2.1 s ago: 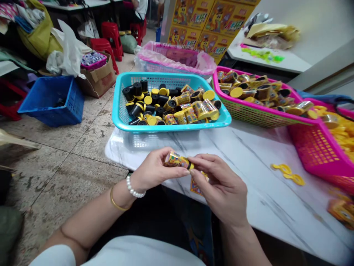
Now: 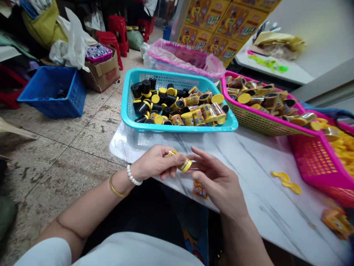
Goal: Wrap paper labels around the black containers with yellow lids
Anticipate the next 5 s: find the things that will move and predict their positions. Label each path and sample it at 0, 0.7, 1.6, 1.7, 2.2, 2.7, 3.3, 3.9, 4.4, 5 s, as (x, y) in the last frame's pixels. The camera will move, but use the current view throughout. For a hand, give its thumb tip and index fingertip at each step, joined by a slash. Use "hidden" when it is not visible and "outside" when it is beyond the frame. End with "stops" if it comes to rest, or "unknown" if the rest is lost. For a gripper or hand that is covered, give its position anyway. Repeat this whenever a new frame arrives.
black container with yellow lid: (181, 162) (180, 153) (178, 159) (178, 157) (211, 145) (199, 108) hidden hidden hidden hidden
yellow printed label sleeve: (179, 160) (179, 149) (178, 159) (178, 157) (212, 145) (200, 108) hidden hidden hidden hidden
left hand: (193, 159)/(179, 168) (181, 143)/(180, 170) (184, 147)/(179, 161) (184, 147)/(178, 160) (185, 147)/(178, 153) (184, 147)/(180, 157) (146, 126)/(158, 129) (142, 102)/(162, 99) (140, 103)/(149, 101) (143, 108)/(142, 107)
right hand: (189, 169)/(188, 150) (184, 160)/(185, 153) (182, 161)/(182, 155) (179, 163)/(180, 153) (207, 149)/(204, 136) (198, 112)/(187, 105) (170, 100)/(166, 103) (159, 109)/(156, 111) (159, 112)/(150, 108) (152, 113)/(147, 105)

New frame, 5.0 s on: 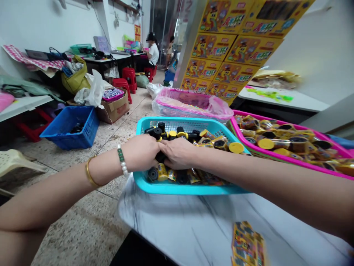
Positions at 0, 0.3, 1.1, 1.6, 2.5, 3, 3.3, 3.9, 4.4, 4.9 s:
black container with yellow lid: hidden hidden hidden hidden hidden (180, 239) (191, 219) (166, 225) outside outside
left hand: (155, 160)/(154, 158) (154, 130)/(156, 136) (168, 158)/(166, 154) (156, 160)/(158, 152) (153, 157)/(159, 153) (187, 240)/(197, 217) (193, 223)/(195, 194) (171, 234)/(168, 210) outside/(206, 249) outside/(213, 263)
right hand: (164, 160)/(158, 150) (167, 157)/(160, 153) (164, 144)/(165, 140) (165, 159)/(160, 145) (177, 136)/(172, 134) (203, 230)/(189, 218) (203, 230)/(194, 196) outside/(233, 246) outside outside

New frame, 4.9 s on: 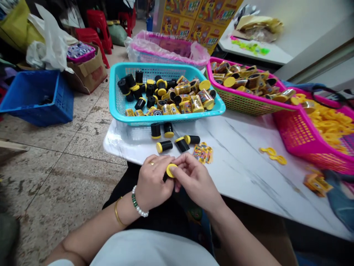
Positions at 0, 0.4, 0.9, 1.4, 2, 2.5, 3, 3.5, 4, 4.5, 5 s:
black container with yellow lid: (170, 171) (169, 159) (162, 158) (163, 157) (163, 157) (163, 157) (163, 157) (168, 166) (162, 171) (151, 180) (151, 183)
yellow printed label sleeve: (199, 157) (199, 157) (200, 174) (169, 185) (145, 185) (140, 180) (136, 184) (144, 176) (147, 172) (141, 179) (148, 183)
left hand: (170, 171)/(177, 159) (169, 162)/(169, 151) (166, 160)/(163, 149) (170, 187)/(166, 186) (140, 184)/(140, 187) (135, 178)/(135, 180) (140, 179)/(140, 181) (142, 172)/(142, 175) (145, 169)/(144, 171) (148, 188)/(146, 173) (151, 185)/(154, 175)
right hand: (166, 166)/(174, 166) (195, 169)/(193, 164) (197, 169)/(197, 174) (173, 189)/(171, 187) (153, 180)/(153, 193) (147, 180)/(150, 194) (148, 180)/(151, 177) (167, 170)/(165, 158) (156, 177)/(163, 166) (152, 188)/(154, 176) (161, 189)/(154, 186)

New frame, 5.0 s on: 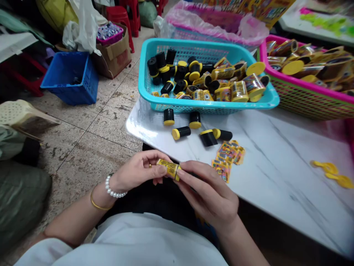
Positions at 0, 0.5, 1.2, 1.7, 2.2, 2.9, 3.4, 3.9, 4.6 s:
black container with yellow lid: (170, 170) (174, 174) (176, 142) (184, 86) stops
yellow printed label sleeve: (168, 168) (173, 173) (176, 142) (184, 86) stops
yellow printed label sleeve: (221, 171) (221, 171) (221, 171) (221, 171) (221, 171) (185, 169) (179, 169) (170, 168) (161, 166)
left hand: (172, 171)/(174, 162) (179, 164)/(172, 166) (186, 143)/(185, 144) (180, 141)/(177, 132) (186, 145)/(188, 126) (184, 171)/(180, 178) (170, 170)/(172, 171) (168, 164)/(169, 163) (162, 161)/(157, 164)
right hand: (180, 178)/(176, 173) (178, 178)/(178, 163) (188, 157)/(178, 153) (215, 116)/(208, 111) (227, 168)/(224, 168) (188, 170)/(187, 169) (181, 165)/(179, 181) (174, 168)/(175, 182) (180, 149)/(173, 137)

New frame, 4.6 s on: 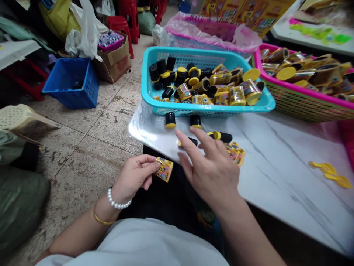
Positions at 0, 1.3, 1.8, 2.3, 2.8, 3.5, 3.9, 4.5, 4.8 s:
black container with yellow lid: (189, 143) (190, 174) (185, 171) (185, 172) (187, 169) (185, 164) (190, 161) (228, 128) (223, 131)
yellow printed label sleeve: (163, 169) (174, 167) (183, 169) (184, 171) (185, 168) (184, 162) (188, 160) (229, 125) (224, 129)
left hand: (164, 164)/(159, 167) (173, 164)/(170, 156) (194, 178)/(189, 166) (196, 169)/(191, 168) (194, 174)/(195, 166) (192, 166)/(187, 164) (200, 156)/(196, 155) (250, 116)/(226, 140) (230, 115)/(222, 140)
right hand: (181, 152)/(174, 140) (180, 179)/(190, 165) (193, 182)/(194, 171) (194, 182)/(197, 174) (191, 177)/(196, 167) (188, 172)/(193, 161) (197, 162)/(194, 156) (234, 136)/(241, 129) (227, 137)/(231, 127)

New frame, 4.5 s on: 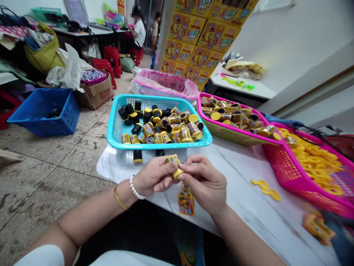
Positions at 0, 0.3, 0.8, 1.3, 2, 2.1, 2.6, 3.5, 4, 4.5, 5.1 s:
black container with yellow lid: (175, 167) (175, 167) (173, 166) (170, 167) (155, 125) (155, 125) hidden hidden hidden hidden hidden
yellow printed label sleeve: (174, 166) (174, 167) (173, 165) (170, 167) (155, 125) (155, 125) hidden hidden hidden hidden hidden
black container with yellow lid: (138, 156) (138, 156) (138, 156) (138, 156) (142, 155) (143, 155) (159, 169) (151, 172) stops
yellow printed label sleeve: (186, 205) (186, 205) (186, 205) (186, 205) (186, 205) (186, 205) (186, 203) (190, 205) (154, 209) (150, 215) (136, 210)
left hand: (181, 161)/(177, 175) (174, 157)/(175, 175) (178, 157)/(174, 171) (167, 151)/(174, 168) (146, 161)/(141, 147) (147, 160)/(142, 148) (162, 177)/(152, 152) (147, 179)/(147, 168) (154, 209)/(151, 219) (146, 214)/(145, 215) (136, 209)/(134, 207)
right hand: (179, 174)/(180, 169) (178, 173)/(177, 166) (177, 173)/(175, 167) (169, 176)/(169, 162) (189, 189)/(185, 184) (188, 199)/(185, 196) (188, 199)/(187, 202) (192, 210)/(190, 211) (162, 209)/(159, 204) (154, 207)/(153, 225) (140, 211)/(136, 215)

